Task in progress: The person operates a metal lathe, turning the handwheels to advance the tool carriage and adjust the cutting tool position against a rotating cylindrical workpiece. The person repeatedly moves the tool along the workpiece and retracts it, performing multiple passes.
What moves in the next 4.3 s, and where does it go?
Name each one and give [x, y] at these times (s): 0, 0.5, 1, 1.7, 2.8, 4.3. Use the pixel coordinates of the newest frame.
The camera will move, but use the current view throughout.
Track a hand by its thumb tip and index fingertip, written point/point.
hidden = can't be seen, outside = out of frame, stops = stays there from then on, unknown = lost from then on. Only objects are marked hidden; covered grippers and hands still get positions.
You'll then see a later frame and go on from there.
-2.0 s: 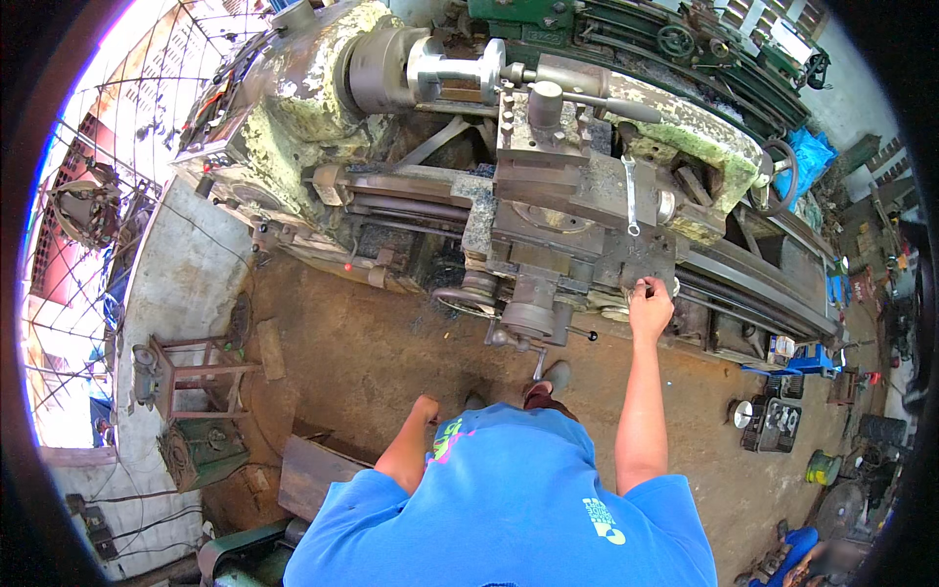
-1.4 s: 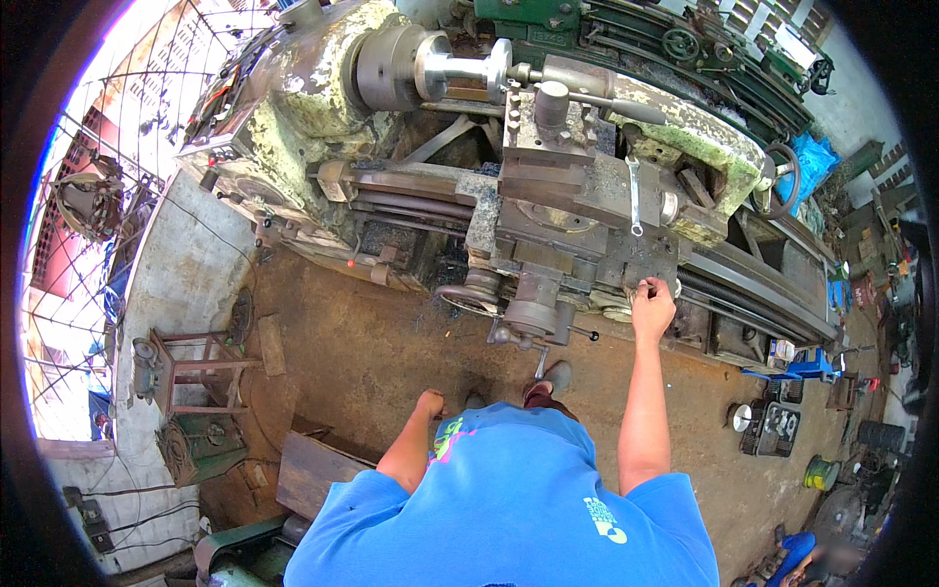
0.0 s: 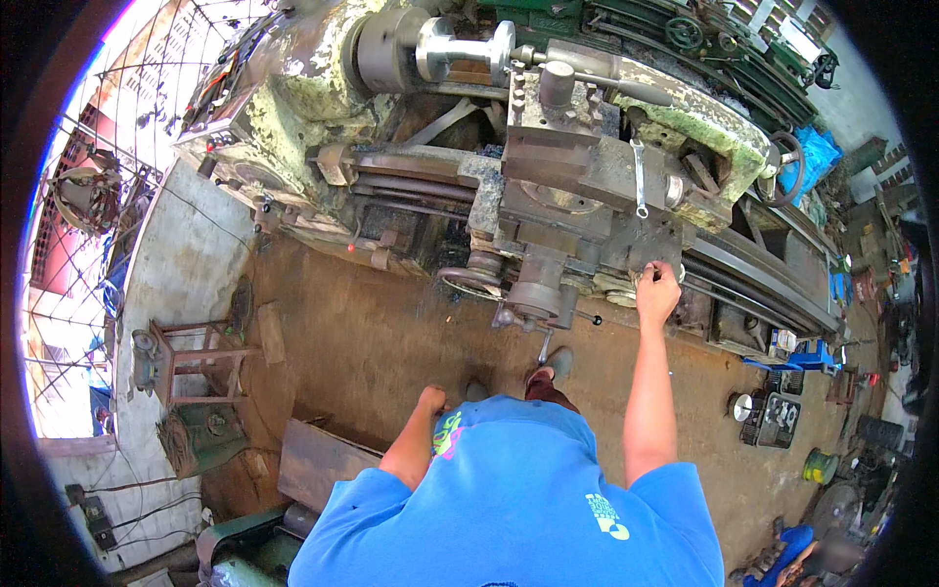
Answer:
feed lever with orange knob: [656, 274] [651, 270] [635, 272] [636, 272] [656, 274] [642, 308]
left hand: [444, 395]/[447, 388] [429, 409]/[433, 405] [461, 423]/[463, 420] [464, 431]/[465, 428] [400, 416]/[405, 415] [441, 382]/[439, 384]
right hand: [650, 265]/[654, 264] [646, 263]/[649, 261] [634, 265]/[635, 263] [633, 267]/[634, 265] [650, 265]/[655, 267] [665, 302]/[661, 305]

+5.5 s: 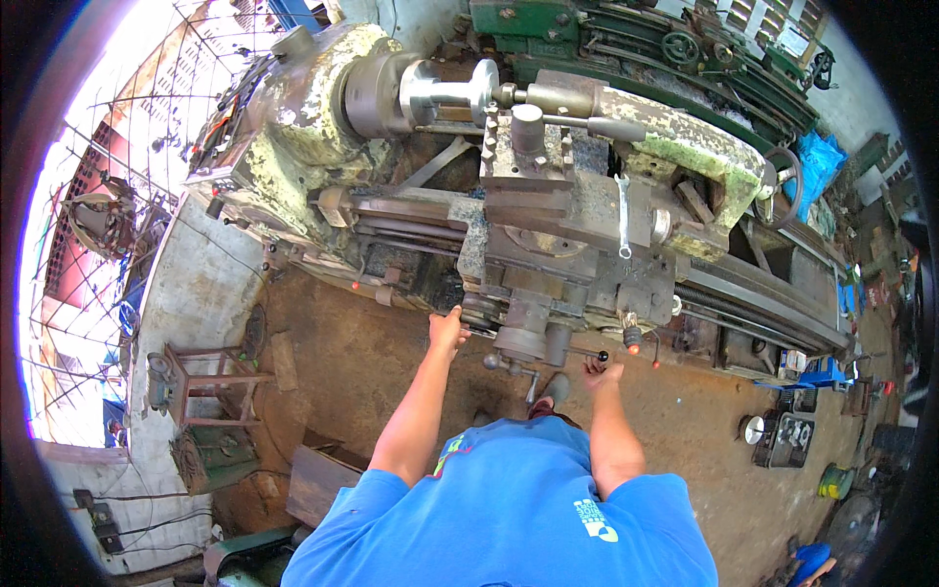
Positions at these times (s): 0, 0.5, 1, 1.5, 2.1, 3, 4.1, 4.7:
feed lever with orange knob: [632, 340] [632, 340] [649, 320] stops
right hand: [614, 353]/[600, 356] [669, 316]/[670, 318] [643, 306]/[647, 307] stops

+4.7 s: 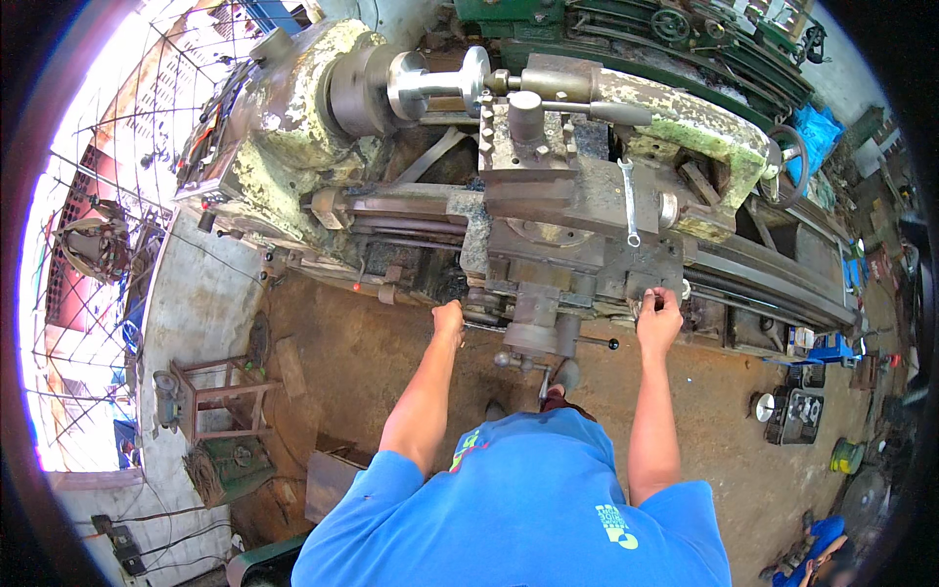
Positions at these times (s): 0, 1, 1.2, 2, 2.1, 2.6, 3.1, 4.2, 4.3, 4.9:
feed lever with orange knob: [659, 302] [659, 302] [658, 301] [644, 329] stops
left hand: [458, 301]/[459, 309] [457, 303]/[458, 310] [459, 302]/[460, 311] [454, 304]/[457, 311] [451, 304]/[454, 313] [472, 306]/[465, 308] [466, 304]/[456, 307] [484, 308]/[442, 320] [482, 307]/[441, 320] [469, 308]/[437, 318]
right hand: [652, 291]/[656, 291] [653, 292]/[657, 291] [652, 293]/[657, 292] [609, 316]/[620, 309] [551, 338]/[573, 322] [522, 339]/[554, 328] [529, 343]/[551, 328] [585, 338]/[570, 341] [597, 339]/[583, 344] [616, 340]/[608, 346]

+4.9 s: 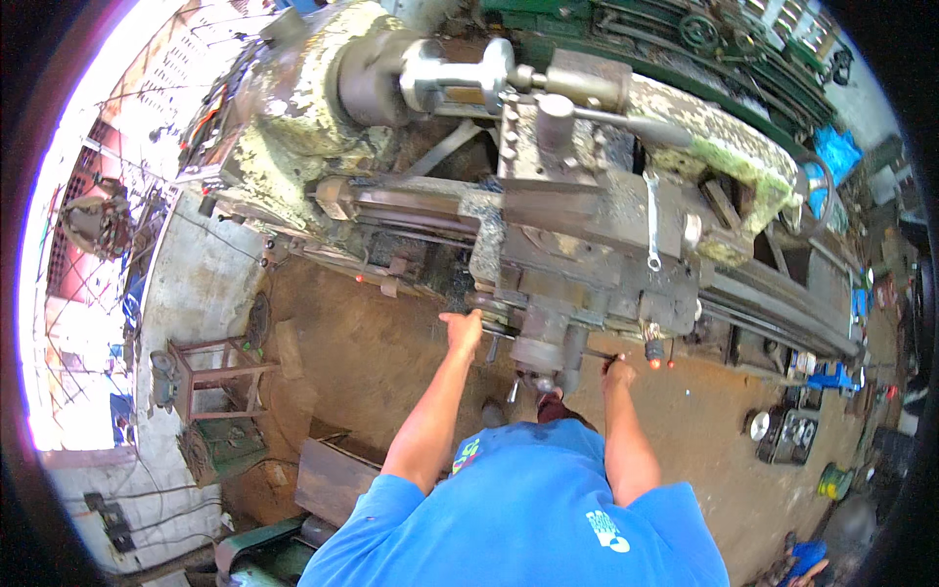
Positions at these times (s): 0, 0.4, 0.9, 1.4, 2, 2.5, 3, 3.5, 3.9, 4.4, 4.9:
feed lever with orange knob: [654, 355] [654, 355] [654, 355] [660, 322] stops
left hand: [474, 309]/[440, 317] [475, 308]/[449, 316] [478, 306]/[440, 314] [479, 302]/[441, 311] [476, 303]/[441, 312] [475, 303]/[440, 311] [473, 301]/[453, 309] [471, 302]/[457, 308] [471, 303]/[459, 309] [470, 303]/[465, 311] [469, 303]/[466, 313]
right hand: [621, 352]/[612, 357] [615, 351]/[611, 355] [679, 314]/[681, 314] [655, 308]/[664, 308] stops

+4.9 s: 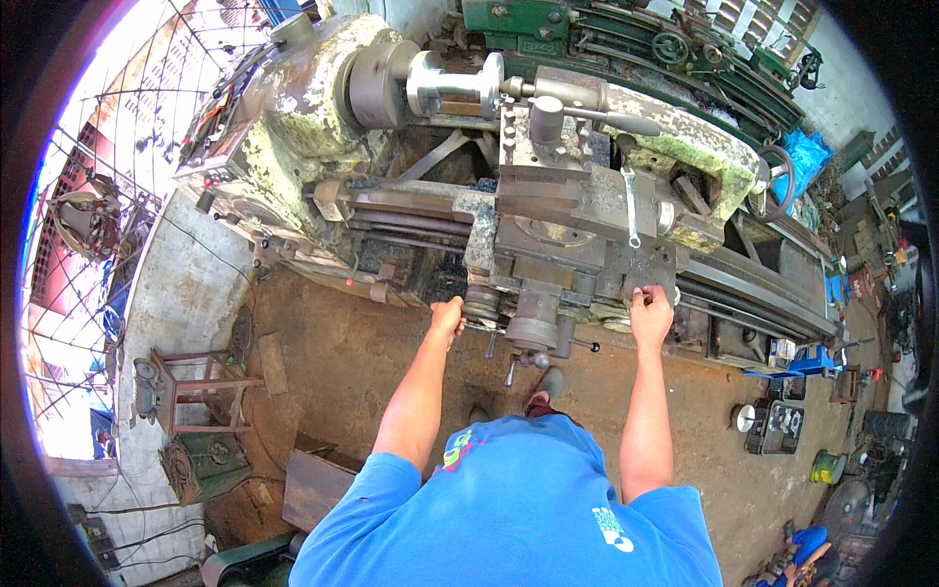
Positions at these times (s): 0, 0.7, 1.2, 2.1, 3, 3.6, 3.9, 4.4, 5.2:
left hand: [460, 300]/[457, 310] [459, 300]/[459, 311] [456, 296]/[437, 307] [485, 311]/[433, 304] stops

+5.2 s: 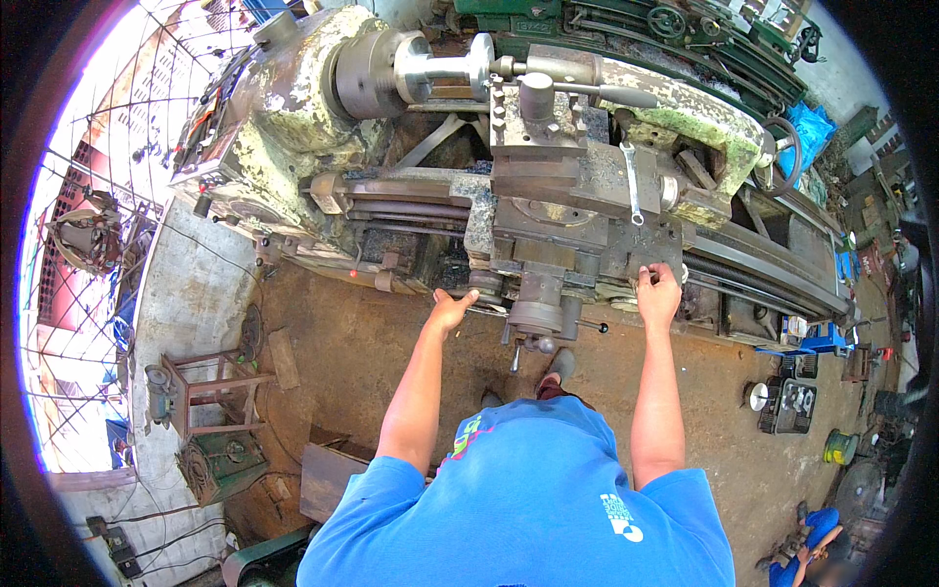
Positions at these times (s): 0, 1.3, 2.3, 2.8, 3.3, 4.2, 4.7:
feed lever with orange knob: [654, 276] [654, 276] [653, 277] [653, 276] [654, 276] [645, 310] [646, 321]
right hand: [645, 268]/[651, 269] [645, 268]/[651, 269] [644, 268]/[650, 270] [645, 268]/[650, 269] [645, 269]/[650, 269] [665, 279]/[664, 282] [609, 322]/[602, 327]

